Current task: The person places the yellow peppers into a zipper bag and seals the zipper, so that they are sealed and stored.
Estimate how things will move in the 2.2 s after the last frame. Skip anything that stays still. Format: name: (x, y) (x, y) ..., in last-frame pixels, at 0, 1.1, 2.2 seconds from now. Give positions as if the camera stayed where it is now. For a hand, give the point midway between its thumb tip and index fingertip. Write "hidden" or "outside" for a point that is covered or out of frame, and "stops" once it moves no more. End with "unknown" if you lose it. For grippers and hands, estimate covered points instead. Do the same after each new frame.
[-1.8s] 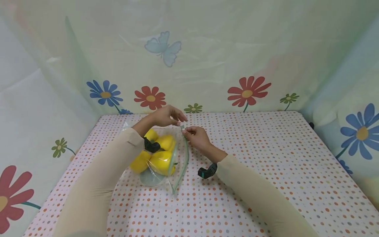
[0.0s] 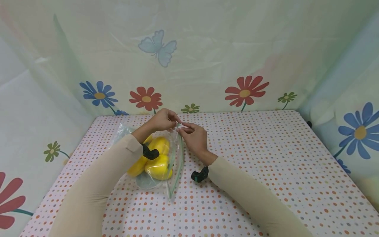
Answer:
clear zipper bag of yellow peppers: (153, 159) (160, 153) (164, 154)
left hand: (186, 124) (189, 117) (191, 114)
right hand: (188, 127) (194, 137) (207, 175)

